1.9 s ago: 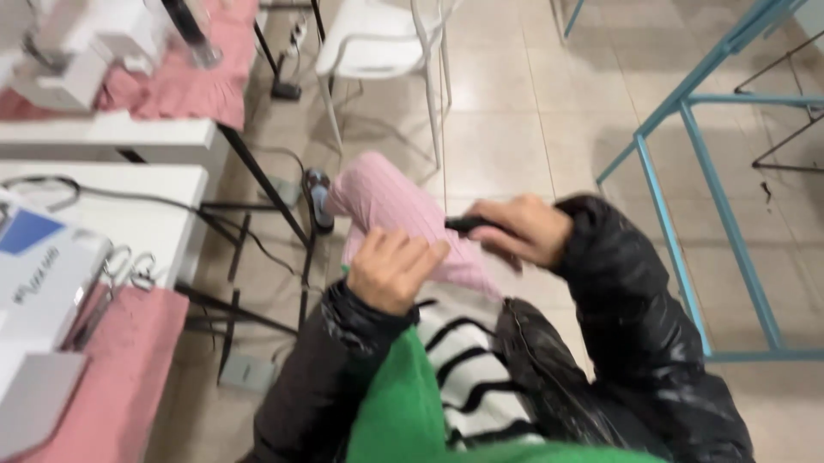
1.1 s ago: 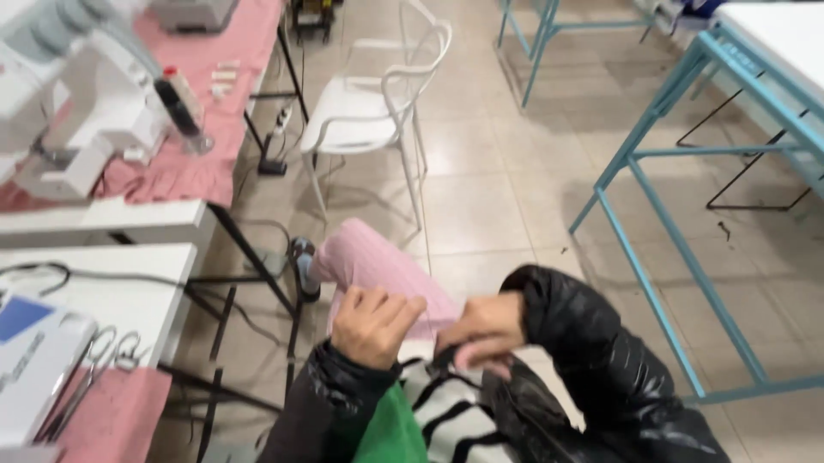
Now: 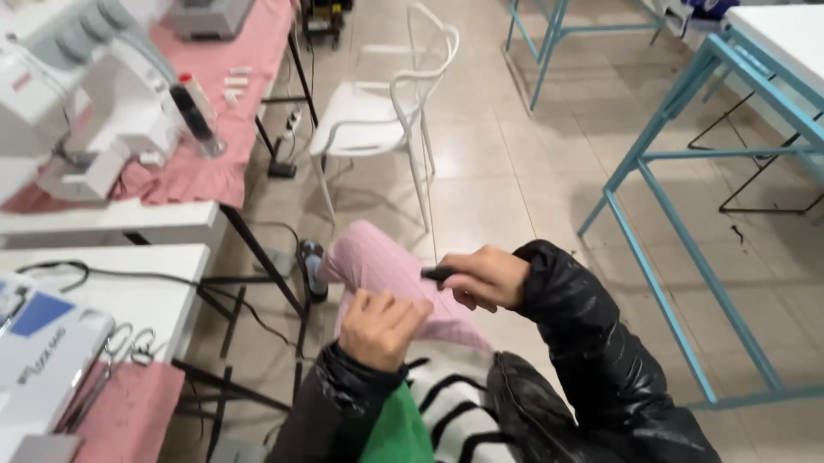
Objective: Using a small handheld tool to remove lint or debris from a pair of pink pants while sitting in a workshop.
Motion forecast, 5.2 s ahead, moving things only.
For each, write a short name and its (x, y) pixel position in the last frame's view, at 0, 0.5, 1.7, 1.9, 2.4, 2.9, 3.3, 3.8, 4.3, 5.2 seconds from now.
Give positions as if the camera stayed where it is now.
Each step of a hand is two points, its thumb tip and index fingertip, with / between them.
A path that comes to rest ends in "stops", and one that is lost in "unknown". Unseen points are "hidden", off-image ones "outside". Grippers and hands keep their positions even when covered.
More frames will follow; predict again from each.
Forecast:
small black thread spool: (440, 274) (439, 314) (428, 347) (447, 229) (493, 83) (430, 118) (404, 161) (408, 194) (411, 192) (402, 194)
left hand: (419, 326)/(428, 305) (416, 324)/(424, 305) (404, 327)/(408, 314) (381, 304)/(385, 299) (349, 310)/(352, 304) (353, 309)/(355, 303) (406, 182)/(404, 164) (402, 199)/(408, 192) (407, 210)/(406, 205) (398, 209)/(399, 202)
right hand: (450, 301)/(437, 304) (453, 325)/(446, 325) (440, 336)/(431, 335) (460, 243)/(444, 258) (499, 86)/(483, 112) (432, 122)/(429, 130) (408, 163)/(407, 167) (417, 186)/(420, 198) (417, 190)/(417, 202) (410, 191)/(418, 202)

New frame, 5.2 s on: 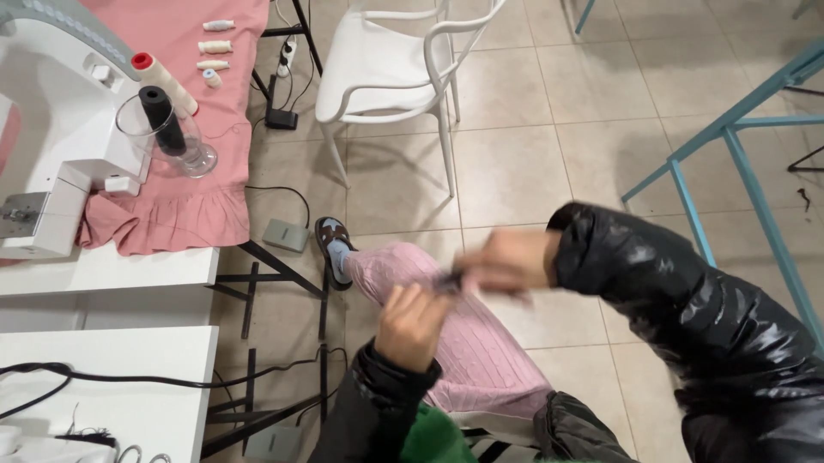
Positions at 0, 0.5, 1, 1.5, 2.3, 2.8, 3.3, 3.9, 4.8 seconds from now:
small black thread spool: (452, 279) (455, 268) (465, 311) (464, 338) (453, 276) (532, 148) (646, 68) (496, 238) (478, 297)
left hand: (446, 305)/(448, 295) (439, 301)/(443, 294) (437, 303)/(441, 293) (437, 309)/(440, 298) (426, 301)/(427, 288) (365, 283)/(367, 282) (343, 322)/(348, 322) (400, 300)/(397, 239) (460, 303)/(468, 297)
right hand: (467, 284)/(473, 287) (478, 288)/(465, 291) (471, 310)/(484, 316) (478, 307)/(462, 317) (482, 294)/(453, 290) (550, 163)/(513, 185) (671, 80)/(615, 106) (510, 249)/(499, 254) (487, 301)/(485, 298)

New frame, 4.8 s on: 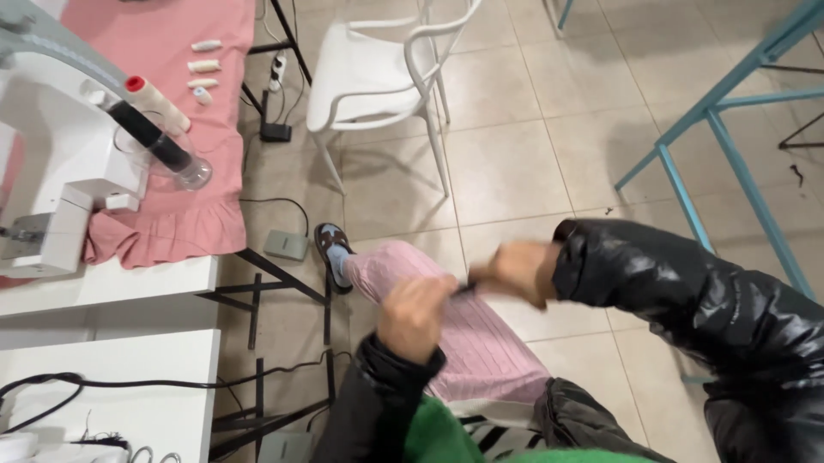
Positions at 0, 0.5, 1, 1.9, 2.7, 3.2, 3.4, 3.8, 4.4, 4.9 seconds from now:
small black thread spool: (465, 288) (463, 316) (450, 320) (449, 333) (563, 105) (624, 64) (520, 155) (448, 275) (467, 310) (451, 305)
left hand: (448, 294)/(454, 287) (443, 304)/(450, 296) (438, 309)/(443, 300) (434, 313)/(437, 303) (365, 302)/(365, 305) (346, 349)/(343, 334) (366, 349)/(364, 313) (461, 313)/(447, 251) (448, 312)/(455, 307) (450, 319)/(448, 315)
right hand: (474, 291)/(472, 290) (476, 300)/(460, 295) (462, 303)/(454, 303) (460, 305)/(465, 316) (584, 113)/(544, 141) (645, 80)/(594, 113) (540, 162)/(517, 187) (463, 278)/(456, 285) (481, 296)/(484, 306) (470, 306)/(470, 309)

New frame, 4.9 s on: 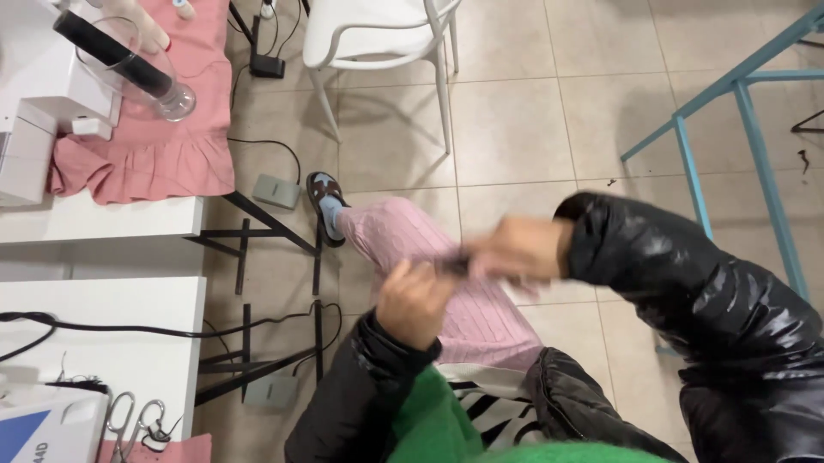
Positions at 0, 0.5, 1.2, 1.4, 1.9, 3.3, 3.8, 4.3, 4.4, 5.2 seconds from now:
small black thread spool: (453, 265) (458, 252) (465, 290) (461, 296) (454, 244) (434, 256) (434, 261) (431, 247) (433, 251) (426, 249)
left hand: (453, 279)/(450, 275) (443, 277)/(448, 268) (434, 277)/(441, 267) (442, 282)/(446, 276) (438, 279)/(444, 270) (422, 273)/(422, 275) (431, 287)/(432, 283) (423, 283)/(427, 284) (417, 281)/(421, 285) (404, 281)/(410, 272)
right hand: (475, 267)/(472, 270) (477, 272)/(470, 280) (481, 269)/(462, 278) (476, 282)/(465, 286) (473, 261)/(455, 265) (446, 271)/(436, 247) (439, 272)/(427, 257) (439, 255)/(412, 249) (441, 263)/(417, 253) (435, 255)/(436, 263)

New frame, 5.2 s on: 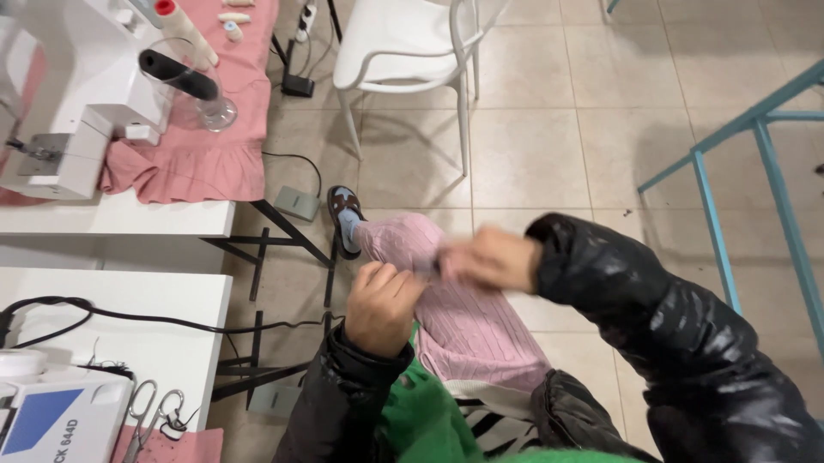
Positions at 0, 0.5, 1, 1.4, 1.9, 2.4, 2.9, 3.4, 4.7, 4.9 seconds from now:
small black thread spool: (438, 261) (444, 305) (428, 246) (423, 242) (436, 281) (434, 294) (453, 324) (455, 300) (655, 178) (695, 154)
left hand: (416, 290)/(422, 282) (422, 295)/(427, 279) (419, 294)/(423, 280) (419, 292)/(422, 278) (415, 297)/(419, 285) (417, 307)/(418, 303) (422, 312)/(427, 294) (427, 310)/(433, 295) (321, 336)/(330, 336) (349, 332)/(357, 327)
right hand: (447, 267)/(447, 276) (453, 295)/(447, 294) (444, 271)/(439, 280) (443, 268)/(430, 268) (439, 284)/(443, 284) (444, 306)/(421, 292) (463, 306)/(451, 301) (487, 316)/(456, 304) outside/(818, 70) (702, 174)/(675, 155)

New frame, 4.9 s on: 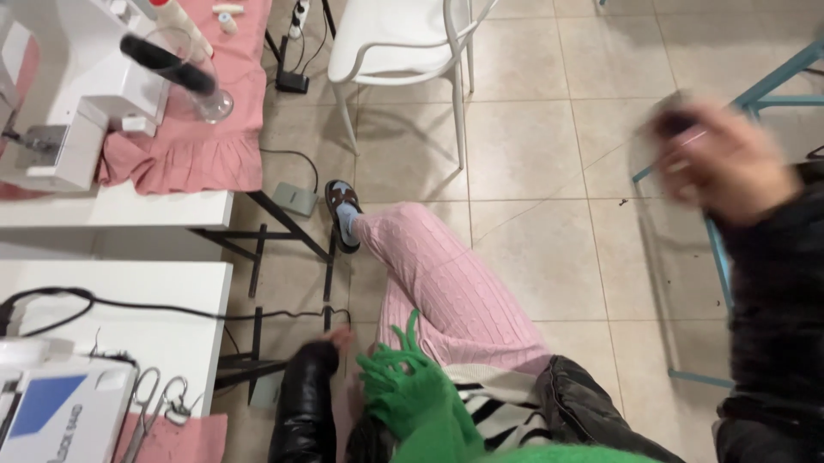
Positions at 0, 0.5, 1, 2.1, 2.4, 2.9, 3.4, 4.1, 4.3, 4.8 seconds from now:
small black thread spool: (675, 122) (452, 292) (469, 385) (547, 408) (527, 343) (521, 440) (508, 351) (520, 456) (515, 440) (509, 358)
left hand: (345, 321)/(352, 316) (449, 316)/(448, 263) (430, 411)/(442, 399) (508, 438)/(522, 431) (491, 439)/(505, 432) (488, 445)/(499, 444) (486, 443)/(497, 439) (485, 449)/(493, 446) (481, 445)/(490, 440) (481, 438)/(489, 435)
right hand: (682, 142)/(657, 125) (463, 310)/(438, 288) (485, 378)/(465, 367) (564, 438)/(548, 424) (550, 373)/(528, 349) (545, 444)/(500, 417) (537, 381)/(522, 358) (537, 419)/(508, 409) (536, 401)/(505, 392) (538, 408)/(512, 390)

